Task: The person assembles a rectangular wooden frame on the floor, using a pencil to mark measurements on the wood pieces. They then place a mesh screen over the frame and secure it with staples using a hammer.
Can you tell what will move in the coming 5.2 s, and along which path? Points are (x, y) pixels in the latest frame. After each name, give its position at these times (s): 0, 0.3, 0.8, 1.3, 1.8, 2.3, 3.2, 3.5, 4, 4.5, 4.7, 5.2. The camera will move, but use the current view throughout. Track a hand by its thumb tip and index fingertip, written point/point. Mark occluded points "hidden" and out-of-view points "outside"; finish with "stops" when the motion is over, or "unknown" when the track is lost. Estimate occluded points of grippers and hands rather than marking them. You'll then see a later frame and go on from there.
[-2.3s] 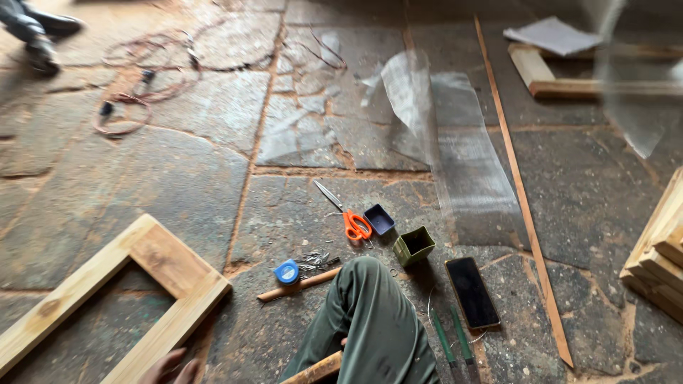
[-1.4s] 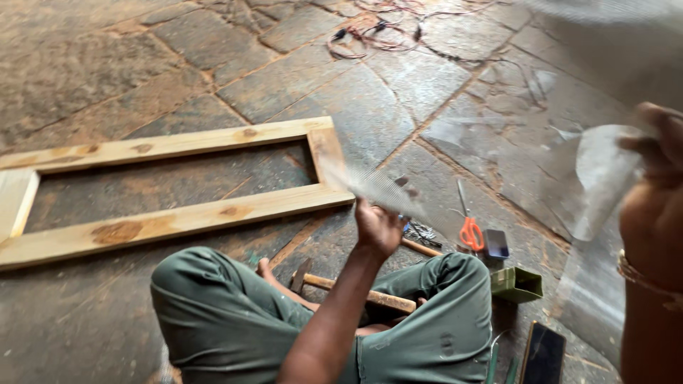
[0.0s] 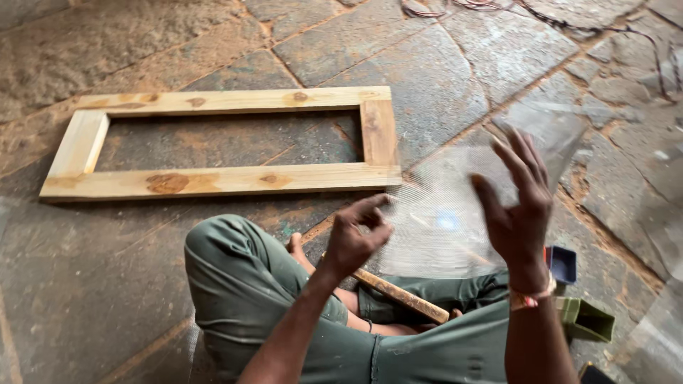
long translucent wire mesh strip: (478, 192) (542, 206) (552, 221) (559, 224) (572, 233) (567, 234) (550, 232) (549, 235) (543, 235) stops
left hand: (387, 226)/(390, 199) (418, 252)/(433, 225) (458, 238)/(454, 204) (472, 212)/(475, 202) (484, 215)/(492, 197) (483, 212)/(488, 199) (472, 210)/(473, 203) (466, 207)/(469, 200) (464, 211)/(460, 209) (451, 211)/(448, 215) (450, 210)/(444, 210) (419, 235)/(437, 245)
right hand: (473, 178)/(499, 150) (452, 193)/(456, 166) (481, 212)/(482, 202) (495, 206)/(485, 196) (501, 212)/(499, 206) (503, 215)/(503, 204) (488, 217)/(489, 207) (483, 219)/(485, 207) (474, 222)/(479, 213) (462, 226)/(471, 220) (463, 224)/(466, 217) (500, 178)/(507, 176)

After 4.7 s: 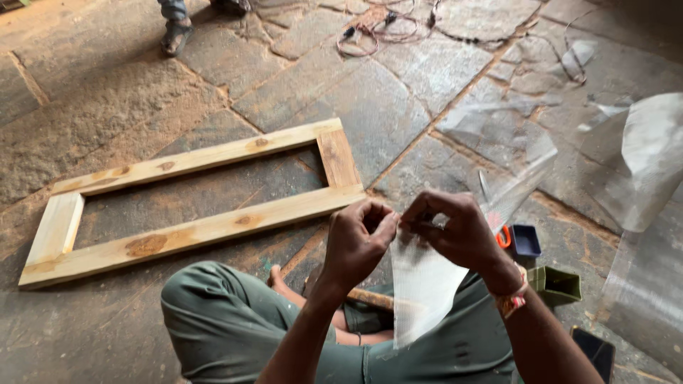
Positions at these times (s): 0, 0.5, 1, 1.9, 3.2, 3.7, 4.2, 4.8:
long translucent wire mesh strip: (472, 219) (474, 217) (471, 214) (454, 221) (471, 217) (347, 158) (260, 188) (238, 186)
left hand: (396, 215)/(393, 217) (376, 244)/(397, 250) (376, 251)/(382, 251) (337, 278)/(347, 249) (379, 273)/(379, 270) (232, 196)/(230, 192) (139, 236)/(133, 236) (127, 255)/(119, 258)
right hand: (409, 225)/(410, 219) (428, 179)/(432, 176) (429, 175)/(435, 171) (405, 195)/(405, 183) (390, 185)/(409, 147) (455, 179)/(483, 167) (382, 151)/(397, 152) (340, 139)/(357, 118)

